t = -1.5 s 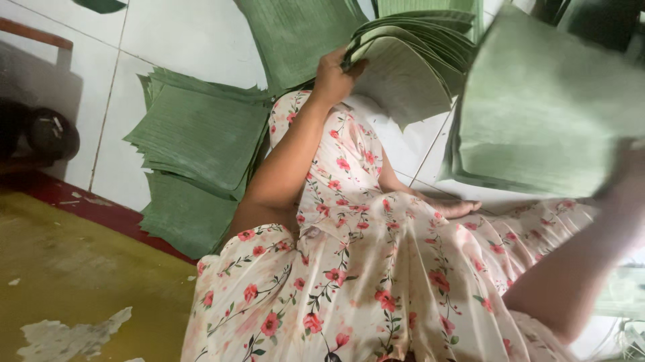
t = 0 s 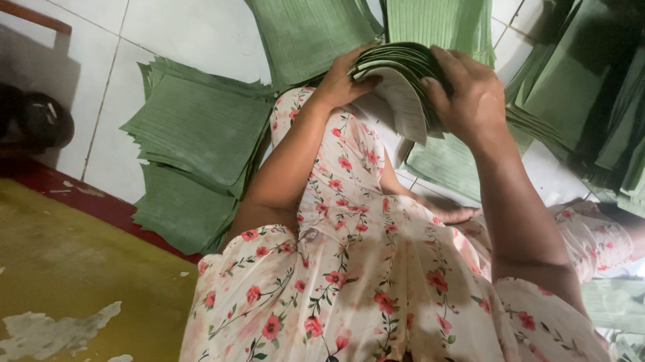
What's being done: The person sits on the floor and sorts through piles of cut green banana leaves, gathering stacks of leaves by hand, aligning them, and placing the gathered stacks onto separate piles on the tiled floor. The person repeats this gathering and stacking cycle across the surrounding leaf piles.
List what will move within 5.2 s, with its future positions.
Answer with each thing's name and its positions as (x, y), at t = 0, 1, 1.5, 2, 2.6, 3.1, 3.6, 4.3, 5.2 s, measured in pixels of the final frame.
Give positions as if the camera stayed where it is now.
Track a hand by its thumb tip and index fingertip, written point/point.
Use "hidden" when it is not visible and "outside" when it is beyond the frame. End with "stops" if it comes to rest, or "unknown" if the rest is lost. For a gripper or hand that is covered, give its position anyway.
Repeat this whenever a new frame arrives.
thick stack of cut banana leaves: (403, 80) (411, 80) (408, 68) (407, 63) (409, 79) (392, 77) (395, 70) (400, 66) (402, 68)
left hand: (379, 81)/(380, 47) (382, 83)/(385, 56) (364, 56)/(362, 47) (362, 61)/(361, 53) (374, 76)/(376, 47) (377, 85)/(383, 47) (378, 77)/(378, 45) (380, 79)/(383, 46) (384, 92)/(383, 45)

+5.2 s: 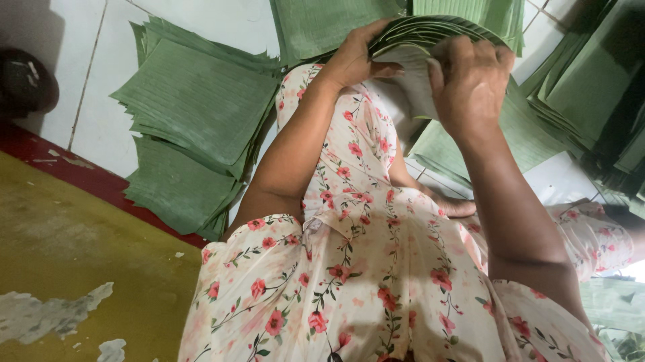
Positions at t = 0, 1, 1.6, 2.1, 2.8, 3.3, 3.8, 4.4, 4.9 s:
thick stack of cut banana leaves: (423, 48) (435, 66) (436, 68) (443, 57) (417, 61) (583, 123) (499, 122) (497, 118) (498, 117)
small light green banana leaf: hidden hidden hidden hidden hidden (409, 38) (308, 70) (216, 99) (187, 130)
left hand: (401, 74)/(404, 20) (394, 46)/(396, 31) (396, 57)/(400, 31) (395, 51)/(397, 38) (396, 63)/(404, 37) (383, 28)/(382, 15) unknown

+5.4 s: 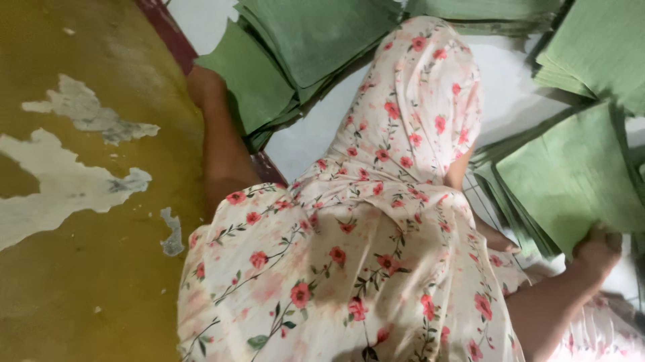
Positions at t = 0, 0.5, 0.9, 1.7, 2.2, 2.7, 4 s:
thick stack of cut banana leaves: (566, 179) (544, 192) (545, 192) (512, 186) (497, 192) (604, 179) (597, 22)
left hand: (207, 73)/(202, 75) outside (524, 159)/(535, 145) (539, 191)/(556, 165) (525, 204)/(538, 199) (573, 164)/(636, 127) outside
right hand: (598, 222)/(600, 218) (583, 232)/(579, 234) (566, 228)/(564, 231) (557, 219)/(568, 221) (591, 237)/(566, 220) (542, 221)/(586, 201) (611, 79)/(642, 64)

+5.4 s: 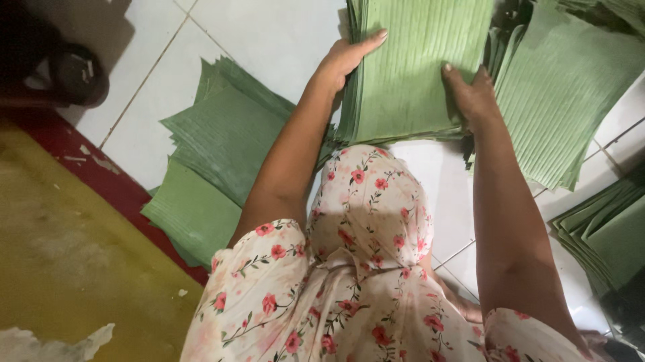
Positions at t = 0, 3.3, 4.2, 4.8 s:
thick stack of cut banana leaves: (418, 65) outside stops
stack of ribbed banana leaves: (559, 96) (559, 96) (525, 112) (536, 129)
right hand: (446, 66)/(469, 66) (416, 98)/(418, 87) (532, 144)/(525, 146) (509, 166)/(516, 158)

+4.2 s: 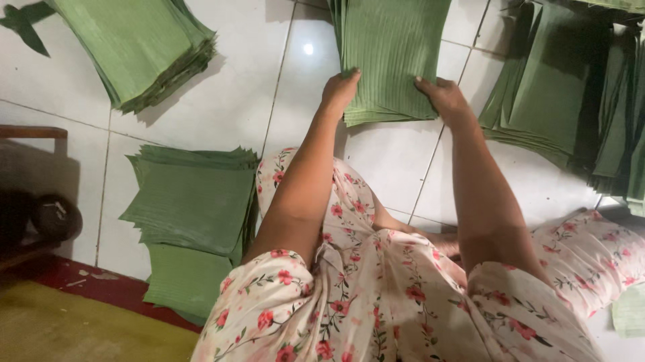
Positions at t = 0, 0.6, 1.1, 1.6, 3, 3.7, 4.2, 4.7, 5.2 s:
stack of ribbed banana leaves: (391, 55) (402, 63) (413, 78) (401, 99) (443, 76) (381, 79) (354, 77) stops
left hand: (365, 63)/(358, 77) (364, 87)/(359, 61) (371, 87)/(369, 70) (362, 93)/(367, 80) (389, 88)/(387, 61) (353, 63)/(341, 47) (326, 51)/(305, 32) (317, 45)/(289, 26) (320, 48)/(297, 30)
right hand: (410, 75)/(417, 79) (404, 102)/(410, 92) (417, 103)/(422, 96) (392, 97)/(409, 56) (451, 98)/(460, 83) (453, 107)/(463, 94) (484, 113)/(522, 58) (515, 101)/(558, 60) (508, 106)/(538, 54)

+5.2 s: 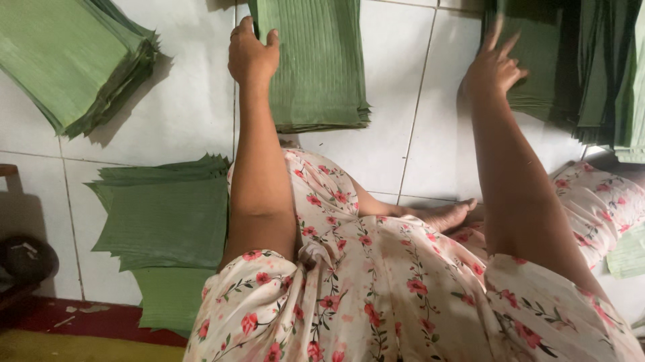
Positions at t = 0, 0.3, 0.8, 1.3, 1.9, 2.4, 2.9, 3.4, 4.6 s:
stack of jagged-edged banana leaves: (532, 58) (532, 58) (532, 58) (532, 58) (424, 109) (469, 125) (481, 155) (553, 125) (514, 122)
left hand: (274, 30)/(246, 14) (275, 29)/(249, 13) (278, 32)/(252, 12) (333, 52)/(320, 31) (386, 61)/(408, 71) (421, 84)/(415, 83) (418, 120)/(419, 103) (424, 127)/(420, 87) (419, 114)/(418, 85)
right hand: (482, 63)/(506, 2) (476, 59)/(489, 51) (491, 56)/outside (496, 44)/outside (452, 136)/(451, 131) (490, 114)/(495, 107) (475, 123)/(482, 109) (481, 126)/(504, 99) (473, 114)/(484, 88)

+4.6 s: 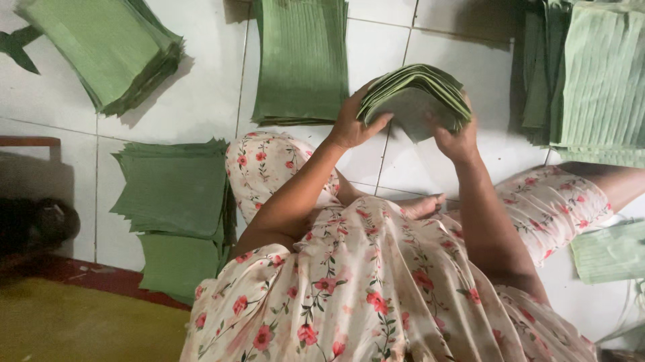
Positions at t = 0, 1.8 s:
left hand: (385, 112)/(383, 88) (353, 102)/(354, 81)
right hand: (429, 114)/(437, 93) (620, 75)/(640, 59)

